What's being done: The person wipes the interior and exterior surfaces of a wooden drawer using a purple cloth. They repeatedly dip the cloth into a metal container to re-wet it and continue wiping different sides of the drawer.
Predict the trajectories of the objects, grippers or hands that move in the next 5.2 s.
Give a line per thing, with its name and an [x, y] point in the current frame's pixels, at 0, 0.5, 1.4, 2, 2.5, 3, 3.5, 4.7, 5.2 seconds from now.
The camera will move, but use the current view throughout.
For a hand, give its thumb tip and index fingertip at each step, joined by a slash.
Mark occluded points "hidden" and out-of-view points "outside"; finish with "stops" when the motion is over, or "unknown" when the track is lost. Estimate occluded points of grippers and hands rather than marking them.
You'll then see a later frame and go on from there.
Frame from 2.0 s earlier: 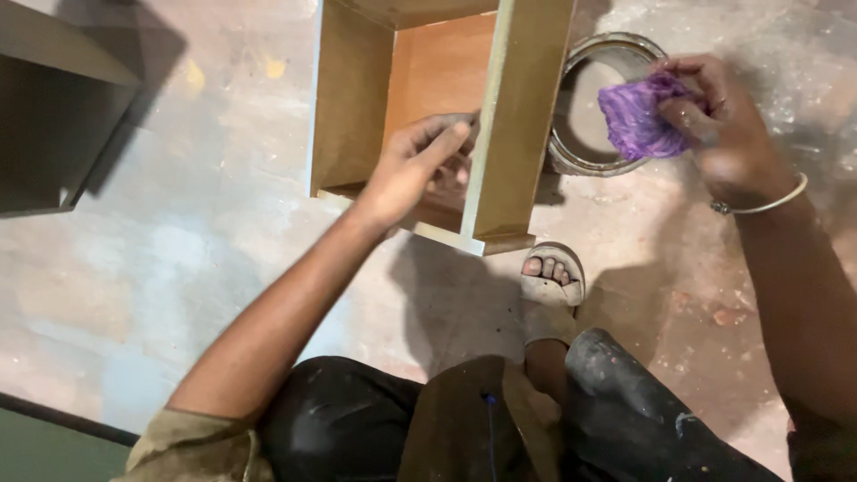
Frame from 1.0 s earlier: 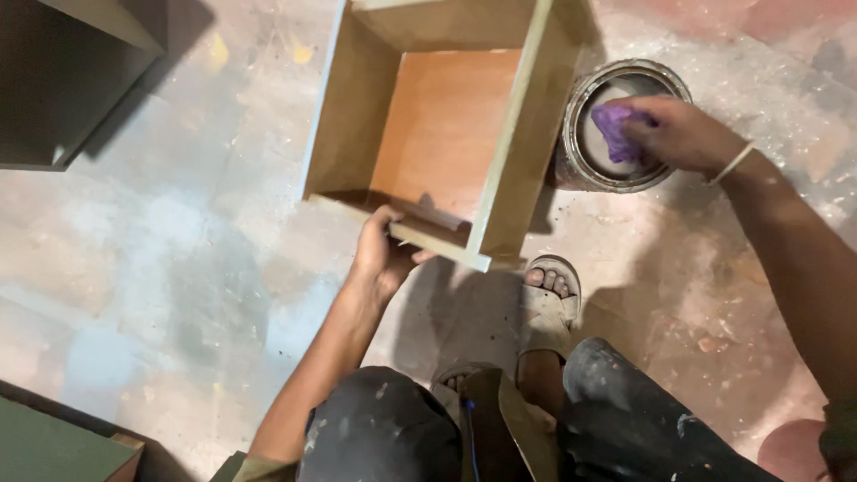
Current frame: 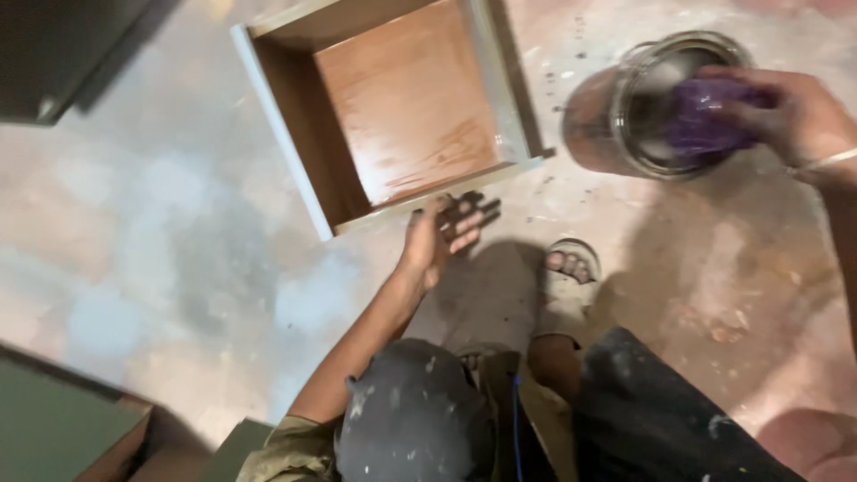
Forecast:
purple cloth: [710, 115] [767, 113] [717, 119] [747, 142] [712, 115] [215, 196] [240, 214] [306, 221] outside
shallow wooden drawer with pale blue front: [399, 102] [399, 102] [425, 126] [428, 140] [388, 94] [317, 47] [303, 56] [326, 56] [335, 73]
left hand: [438, 203]/[447, 202] [352, 221]/[298, 197] [367, 231]/[307, 197] [326, 227]/[268, 209] [236, 150]/[187, 100] [113, 144]/[194, 105] [124, 147]/[198, 109] [140, 146]/[207, 110] [133, 141]/[213, 118]
right hand: [716, 105]/[702, 84] [772, 101]/[752, 86] [731, 98]/[718, 102] [753, 131]/[744, 112] [717, 107]/[691, 65] [285, 226]/[198, 217] [276, 233]/[222, 229] [339, 237]/[288, 242] outside

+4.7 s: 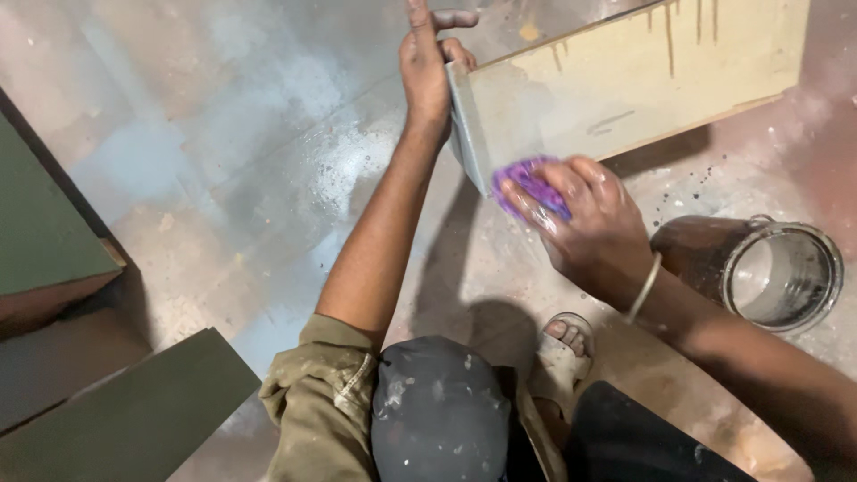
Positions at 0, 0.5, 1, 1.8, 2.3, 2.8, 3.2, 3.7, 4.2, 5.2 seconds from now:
purple cloth: [529, 187] [821, 86] outside [595, 105] [815, 133] [748, 253] [780, 294] [802, 297] [794, 301] [720, 134]
shallow wooden drawer with pale blue front: [629, 80] [624, 99] [633, 105] [656, 109] [646, 113] [632, 144] [592, 163] [572, 169] [547, 176] [592, 133]
left hand: [412, 5]/[469, 25] [429, 1]/[477, 37] [450, 8]/[494, 46] [470, 21]/[508, 59] [466, 17]/[507, 56] [506, 130]/[525, 156] [518, 241]/[508, 228] [492, 167]/[461, 122] [470, 146]/[447, 97] [468, 170]/[434, 116]
right hand: [539, 220]/[501, 193] [779, 130]/[790, 74] [812, 91]/[833, 28] [594, 148]/[583, 105] [788, 177]/[818, 124] [752, 270]/[757, 256] [788, 293]/[784, 265] [808, 286]/[802, 277] [785, 292]/[786, 277] [724, 147]/[714, 82]

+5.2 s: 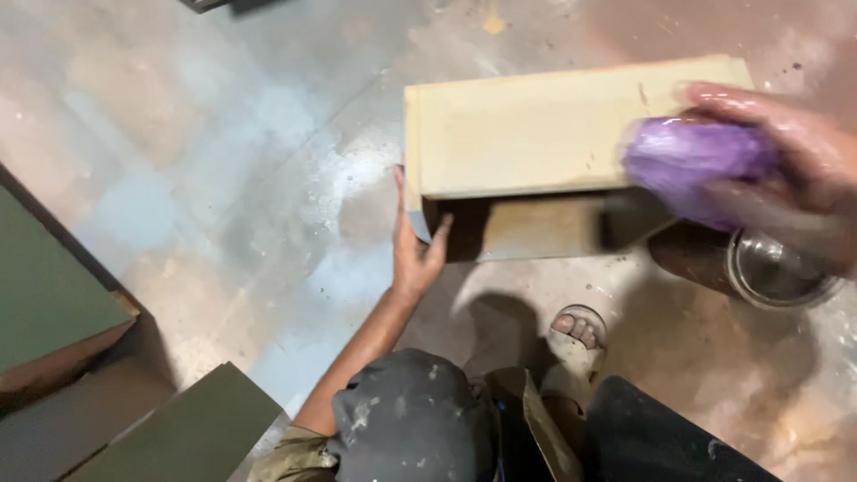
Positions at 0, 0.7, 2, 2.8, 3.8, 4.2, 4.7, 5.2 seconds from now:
purple cloth: [696, 167] [418, 196] [769, 117] [568, 97] [755, 79] [408, 188] [779, 147] [489, 117]
shallow wooden drawer with pale blue front: [569, 158] [574, 154] [569, 173] [593, 169] [587, 164] [599, 149] [550, 154] [560, 148]
left hand: [445, 214]/[400, 169] [440, 220]/[381, 164] [456, 211]/[413, 158] [457, 213]/[412, 162] [463, 200]/[419, 149] [453, 200]/[412, 145] [430, 176]/[384, 122] [433, 143]/[391, 90]
right hand: [703, 181]/[683, 111] [458, 176]/[396, 180] [706, 171]/[694, 121] [548, 120]/[538, 96] [761, 122]/[730, 64] [433, 215]/[390, 172] [743, 180]/[731, 150] [513, 145]/[489, 117]

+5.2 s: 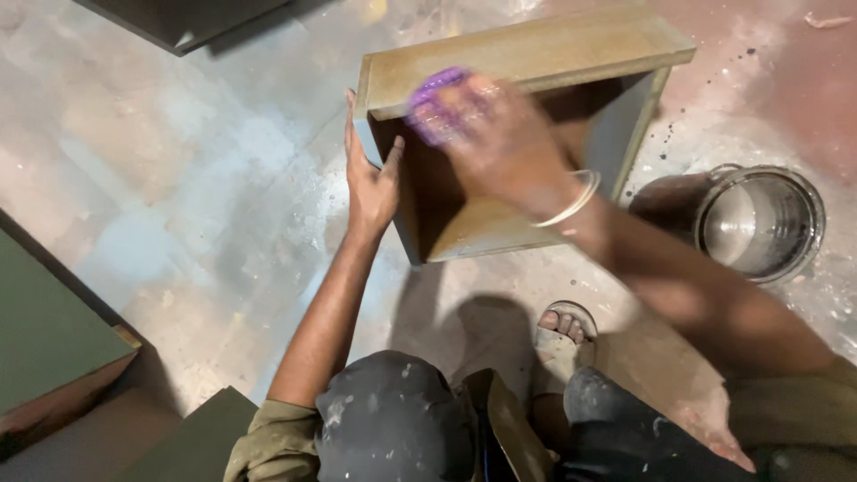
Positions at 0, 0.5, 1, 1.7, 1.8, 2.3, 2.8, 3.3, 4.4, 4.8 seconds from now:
purple cloth: [439, 106] [646, 134] [508, 258] [456, 260] [458, 260] [453, 247] [460, 257] [631, 237] [515, 285] [640, 162]
shallow wooden drawer with pale blue front: [516, 134] [499, 158] [482, 153] [502, 150] [498, 153] [489, 155] [481, 161] [485, 173] [531, 174] [520, 176]
left hand: [399, 140]/[356, 95] [397, 124]/[360, 80] [375, 102]/[365, 77] [402, 120]/[364, 112] [412, 150]/[370, 139] [414, 156]/[369, 147] [408, 167]/[360, 152] [415, 208]/[379, 166] [445, 240]/[429, 207] [437, 245]/[422, 215]
right hand: [465, 130]/[438, 105] [656, 178]/[634, 142] [507, 278]/[500, 261] [482, 277]/[453, 257] [477, 279]/[449, 257] [455, 278]/[438, 254] [480, 281]/[458, 258] [628, 269]/[632, 233] [523, 291]/[546, 263] [631, 173]/[650, 159]

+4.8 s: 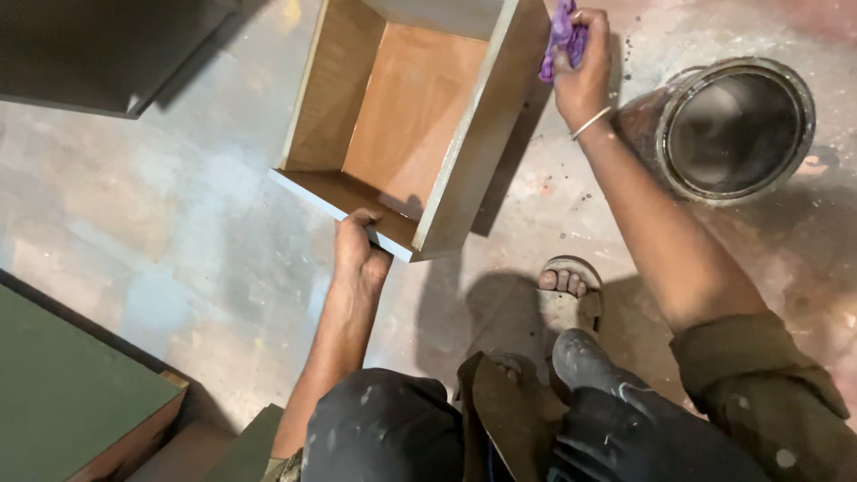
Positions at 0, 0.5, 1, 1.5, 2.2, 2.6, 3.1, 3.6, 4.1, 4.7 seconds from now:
purple cloth: [562, 40] [505, 157] [364, 225] [260, 335] [542, 168] [688, 218] [735, 188] [684, 159] [753, 199] [732, 192]
shallow wooden drawer with pale blue front: [412, 118] [296, 197] [177, 469] [228, 470] [238, 387] stops
deep wooden drawer with pale blue front: [100, 48] [100, 48] [100, 48] [100, 48] [100, 48] outside [10, 169] [258, 190] [269, 218] [398, 137]
left hand: [375, 215]/[358, 191] [260, 304]/[223, 275] outside outside outside outside [92, 237]/[107, 237] [363, 281]/[382, 292] [199, 271]/[286, 200] outside
right hand: [559, 57]/[572, 32] [520, 150]/[496, 133] [362, 222]/[346, 210] [243, 346]/[237, 322] [524, 155]/[505, 131] [705, 198]/[678, 174] [751, 197]/[734, 156] [699, 165]/[695, 150] [769, 187]/[738, 172] [575, 145]/[568, 122]

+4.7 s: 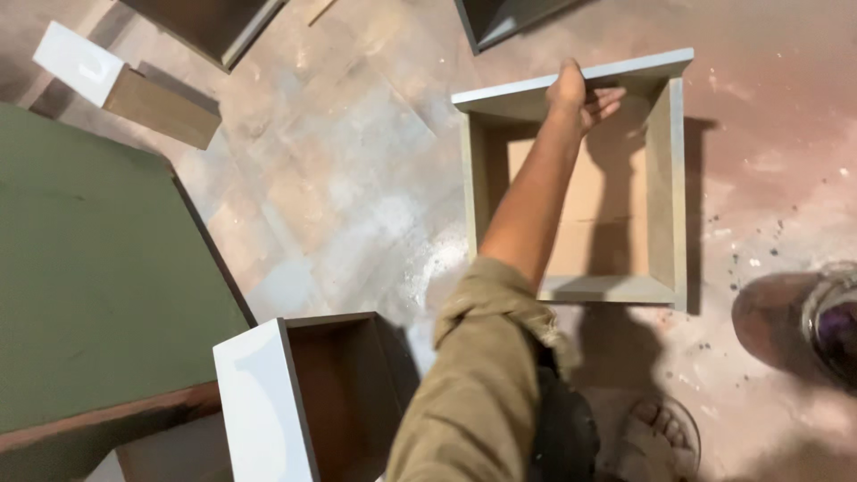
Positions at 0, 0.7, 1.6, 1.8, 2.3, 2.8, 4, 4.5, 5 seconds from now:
purple cloth: outside outside outside outside [772, 85] [728, 48] [736, 216] [721, 239] [745, 226]
deep wooden drawer with pale blue front: [578, 185] [545, 127] [587, 130] stops
left hand: [566, 56]/[589, 75] [585, 1]/[579, 34] [575, 121]/[579, 118] [605, 152]/[611, 144] [658, 141]/[662, 134] [655, 138]/[660, 131] [591, 183]/[596, 169] [582, 185]/[588, 173] [547, 178]/[553, 165]
right hand: [737, 235]/[733, 221] outside outside outside [768, 106]/[782, 64] [736, 81]/[723, 44] [736, 197]/[721, 178] [713, 231]/[706, 197] [750, 230]/[743, 206]

